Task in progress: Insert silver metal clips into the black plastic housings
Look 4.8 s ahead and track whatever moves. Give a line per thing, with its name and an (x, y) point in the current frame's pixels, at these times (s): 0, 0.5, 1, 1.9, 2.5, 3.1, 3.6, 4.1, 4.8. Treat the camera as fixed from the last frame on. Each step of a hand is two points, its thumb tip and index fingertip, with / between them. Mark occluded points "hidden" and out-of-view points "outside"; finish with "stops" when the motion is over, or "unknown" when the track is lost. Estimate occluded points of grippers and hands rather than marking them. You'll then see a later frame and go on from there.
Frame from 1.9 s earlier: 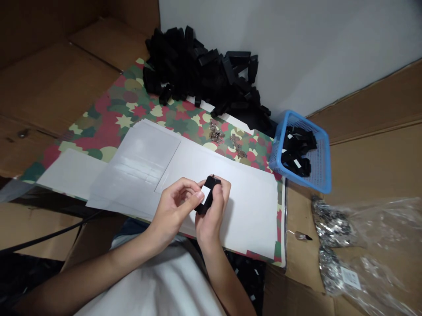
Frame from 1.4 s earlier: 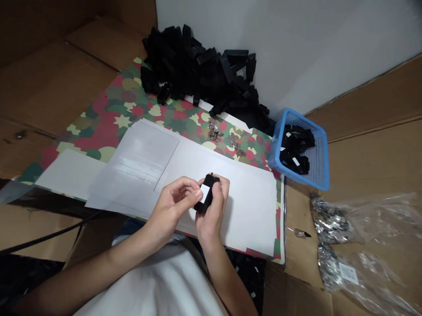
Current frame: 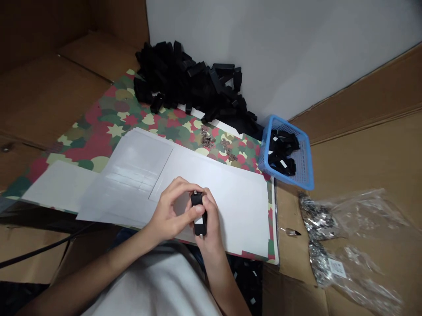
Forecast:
black plastic housing: (199, 214) (268, 181) hidden hidden hidden hidden hidden hidden hidden
black plastic housing: hidden hidden hidden hidden hidden (231, 64) (220, 63) (225, 61) (255, 75)
left hand: (204, 206)/(205, 193) (188, 195)/(189, 179) (175, 182)/(178, 178) (207, 95)/(205, 96) (212, 104)/(209, 102) (213, 64)/(225, 75) (204, 66)/(221, 74) (207, 64)/(226, 73) (235, 84)/(254, 88)
right hand: (203, 194)/(195, 201) (285, 173)/(285, 175) unknown

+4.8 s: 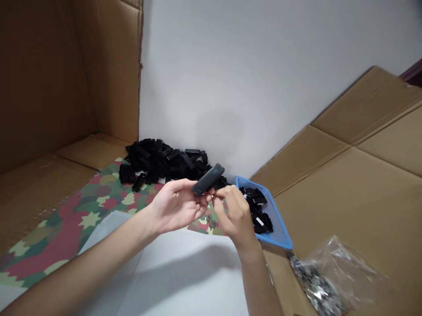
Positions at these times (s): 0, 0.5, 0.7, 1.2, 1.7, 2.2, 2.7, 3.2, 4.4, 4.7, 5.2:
black plastic housing: (208, 180) (214, 186) (214, 196) (219, 212) (217, 210) (209, 218) (202, 226) (204, 227) (204, 220) (205, 223) (211, 253)
silver metal clip: (214, 196) (214, 200) (239, 197) (237, 208) (234, 206) (226, 217) hidden hidden hidden hidden hidden
left hand: (197, 185)/(209, 188) (203, 188)/(208, 194) (207, 208)/(212, 196) (212, 224)/(221, 208) (208, 216)/(212, 207) (213, 228)/(216, 218) (218, 227)/(210, 230) (223, 228)/(213, 230) (217, 221)/(211, 221) (216, 224)/(212, 223) (232, 245)/(224, 253)
right hand: (218, 196)/(212, 202) (220, 198)/(220, 203) (241, 197)/(242, 207) (242, 204)/(243, 214) (239, 203)/(240, 211) (226, 220)/(224, 218) (215, 230)/(209, 222) (217, 229)/(211, 225) (217, 229)/(224, 225) (223, 228)/(228, 232) (252, 242)/(252, 242)

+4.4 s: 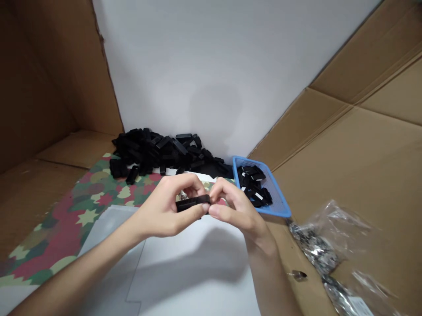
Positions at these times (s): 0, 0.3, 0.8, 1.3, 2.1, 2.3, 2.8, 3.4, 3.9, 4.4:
black plastic housing: (193, 204) (195, 207) (201, 236) outside (230, 261) (227, 265) (225, 272) outside outside outside
silver metal clip: hidden hidden hidden hidden hidden hidden (182, 195) outside outside outside
left hand: (207, 203)/(201, 204) (207, 205)/(201, 205) (222, 225)/(215, 233) outside (197, 208)/(194, 211) (183, 193)/(181, 189) (188, 193)/(182, 195) outside outside (222, 315)/(222, 314)
right hand: (208, 211)/(216, 206) (214, 208)/(220, 212) (244, 220)/(243, 219) outside (240, 272)/(239, 263) (240, 275)/(236, 264) (238, 284)/(235, 273) outside/(251, 304) outside/(255, 306) outside/(271, 315)

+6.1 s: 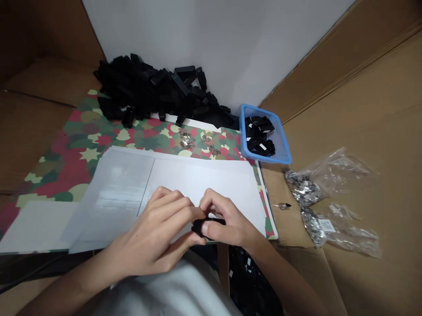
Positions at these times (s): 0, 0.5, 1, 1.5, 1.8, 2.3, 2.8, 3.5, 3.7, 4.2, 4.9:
black plastic housing: (208, 226) (211, 221) (210, 219) (215, 216) (214, 228) (215, 223) (206, 194) stops
silver metal clip: hidden hidden hidden (198, 210) (197, 203) (197, 194) (196, 188) hidden hidden hidden hidden
left hand: (201, 230)/(200, 226) (198, 226)/(203, 215) (194, 222)/(191, 221) (196, 222)/(197, 212) (194, 230)/(206, 222) (182, 220)/(186, 202) (135, 227)/(150, 215) (135, 228)/(149, 215) (135, 229)/(145, 213) stops
right hand: (200, 227)/(205, 219) (203, 233)/(202, 212) (205, 226)/(205, 214) (209, 226)/(207, 209) (213, 237)/(206, 223) (213, 229)/(205, 219) (201, 196)/(203, 189) stops

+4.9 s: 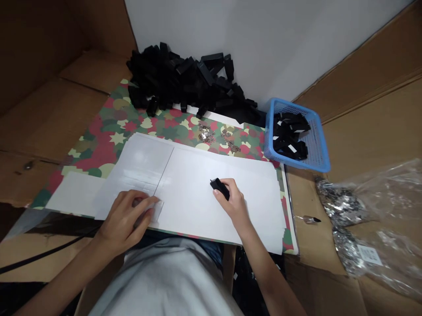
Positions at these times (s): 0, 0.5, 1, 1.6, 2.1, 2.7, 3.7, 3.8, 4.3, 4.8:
black plastic housing: (220, 188) (220, 188) (221, 188) (220, 188) (220, 188) (211, 201) (203, 198) (204, 198) (206, 196) (204, 206)
silver metal clip: hidden hidden hidden hidden hidden (209, 181) (203, 178) (204, 177) (205, 176) (200, 185)
small white sticker: hidden hidden hidden hidden (135, 209) (200, 205) (200, 200) (201, 200) (203, 198) (203, 205)
left hand: (148, 211)/(159, 200) (145, 216)/(159, 203) (157, 213)/(165, 202) (157, 207)/(161, 209) (130, 201)/(127, 209) (198, 199)/(191, 188) (199, 195)/(188, 185) (200, 194)/(187, 185) (203, 194)/(190, 187) (208, 206)/(203, 187)
right hand: (216, 190)/(218, 184) (216, 190)/(218, 184) (216, 188)/(218, 184) (215, 189)/(218, 184) (214, 190)/(217, 184) (223, 185)/(205, 192) (213, 183)/(198, 189) (213, 182)/(199, 188) (214, 182)/(201, 188) (211, 186)/(194, 195)

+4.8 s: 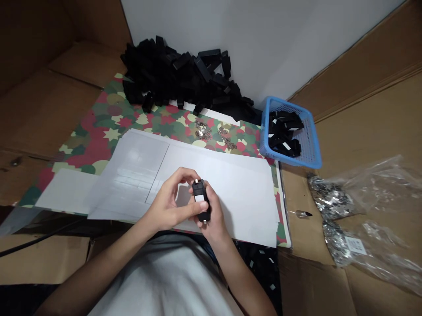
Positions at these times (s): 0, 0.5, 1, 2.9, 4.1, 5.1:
black plastic housing: (201, 201) (205, 205) (285, 153) hidden hidden hidden
black plastic housing: hidden hidden hidden (230, 53) (242, 4) (262, 39)
silver metal clip: hidden hidden hidden hidden (315, 47) (281, 79)
left hand: (205, 202)/(199, 182) (194, 200)/(197, 175) (183, 182)/(184, 172) (217, 48)/(218, 73) (219, 24)/(211, 11) (245, 48)/(257, 25)
right hand: (207, 182)/(191, 191) (211, 184)/(191, 194) (300, 151)/(295, 148) unknown

